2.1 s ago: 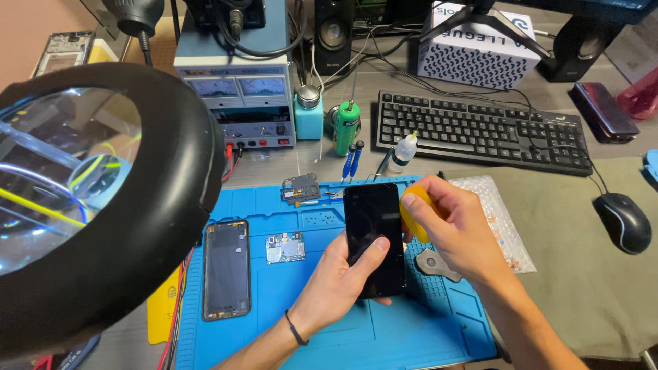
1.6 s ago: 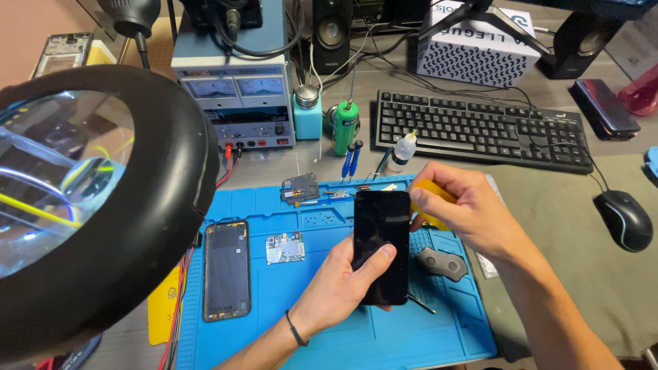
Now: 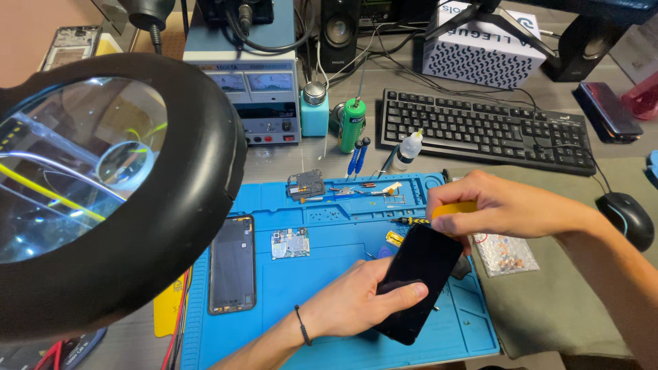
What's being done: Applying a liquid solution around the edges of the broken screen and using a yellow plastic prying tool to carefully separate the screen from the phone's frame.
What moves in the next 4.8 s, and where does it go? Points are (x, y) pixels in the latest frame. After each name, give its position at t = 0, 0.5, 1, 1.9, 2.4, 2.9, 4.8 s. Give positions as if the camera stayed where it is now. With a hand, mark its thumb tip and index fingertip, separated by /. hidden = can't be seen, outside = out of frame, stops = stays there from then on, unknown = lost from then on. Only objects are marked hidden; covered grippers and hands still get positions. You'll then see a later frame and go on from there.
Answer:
black smartphone: (418, 283) (414, 280) (411, 276) (398, 261) (389, 264) (376, 306) (338, 295)
yellow plastic prying card: (453, 212) (445, 211) (444, 210) (453, 220) (441, 238) (437, 243) (437, 243)
left hand: (422, 290)/(414, 299) (419, 286)/(406, 295) (418, 281)/(407, 289) (406, 266)/(396, 278) (395, 261)/(387, 277) (388, 303)/(357, 303) (289, 291)/(299, 278)
right hand: (433, 227)/(457, 240) (425, 221)/(452, 233) (424, 214)/(448, 228) (442, 210)/(439, 224) (440, 234)/(437, 219) (410, 313)/(411, 305) (401, 316)/(386, 302)

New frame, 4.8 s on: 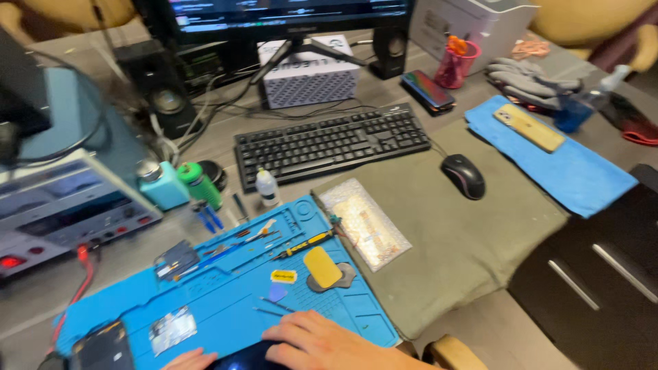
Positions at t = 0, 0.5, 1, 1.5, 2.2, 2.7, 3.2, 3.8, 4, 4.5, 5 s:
black smartphone: (247, 361) outside outside outside outside outside outside outside outside outside outside
yellow plastic prying card: (322, 267) (322, 267) (325, 268) (285, 288) outside outside outside outside stops
left hand: outside/(219, 355) outside/(205, 362) outside/(192, 364) outside/(170, 364) outside/(141, 357) outside outside outside outside outside outside
right hand: (281, 365)/(271, 353) (285, 329)/(281, 319) (346, 269)/(309, 280) (289, 287)/(282, 286) outside outside outside outside outside outside outside

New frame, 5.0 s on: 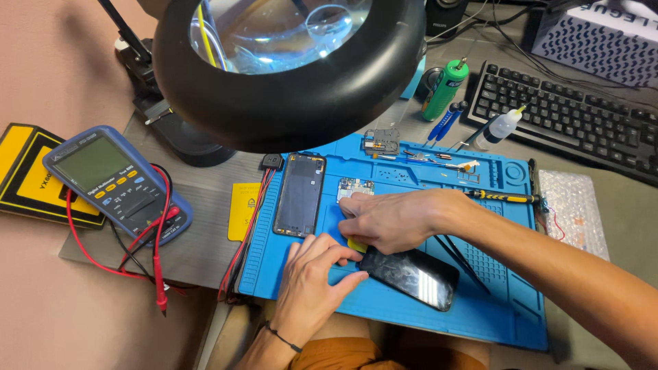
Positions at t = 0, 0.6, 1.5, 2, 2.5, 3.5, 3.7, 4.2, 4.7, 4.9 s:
black smartphone: (409, 274) (410, 275) (405, 271) (402, 267) (396, 261) (399, 252) (406, 254) (416, 256) stops
yellow plastic prying card: (357, 244) (361, 241) (374, 229) (374, 229) (377, 223) (416, 214) (423, 221) stops
left hand: (366, 276)/(358, 262) (366, 276)/(359, 262) (365, 274)/(359, 261) (364, 272)/(362, 259) (383, 287)/(370, 232) (405, 280)/(395, 223) (407, 279)/(398, 221) (405, 274)/(397, 220) (403, 271)/(393, 218) (399, 271)/(388, 217)
right hand: (370, 243)/(364, 247) (362, 241)/(365, 242) (385, 260)/(380, 230) (397, 293)/(405, 248) (398, 296)/(417, 255) (420, 285)/(432, 251) (428, 282)/(441, 251) (442, 277)/(449, 241) (449, 273)/(459, 236) (456, 271)/(464, 232)

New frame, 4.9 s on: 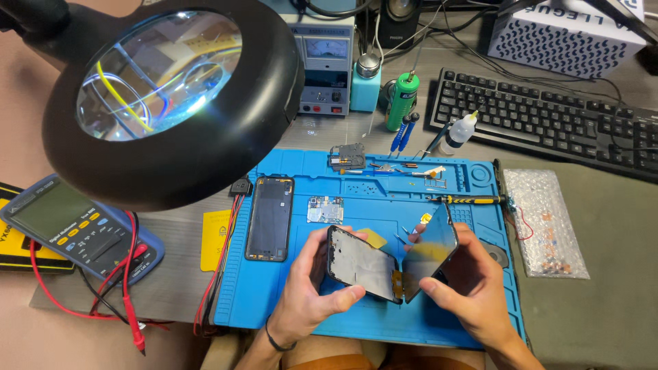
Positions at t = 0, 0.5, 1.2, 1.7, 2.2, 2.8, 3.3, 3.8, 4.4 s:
left hand: (364, 288)/(352, 233) (357, 288)/(344, 231) (350, 300)/(342, 234) (343, 298)/(333, 234) (338, 298)/(325, 230) (336, 298)/(324, 229) (335, 299)/(325, 232) (328, 290)/(323, 228) (331, 286)/(323, 227)
right hand: (423, 281)/(429, 240) (437, 272)/(434, 227) (453, 289)/(453, 235) (459, 292)/(456, 225) (460, 290)/(467, 226) (463, 288)/(467, 226) (464, 286)/(469, 227) stops

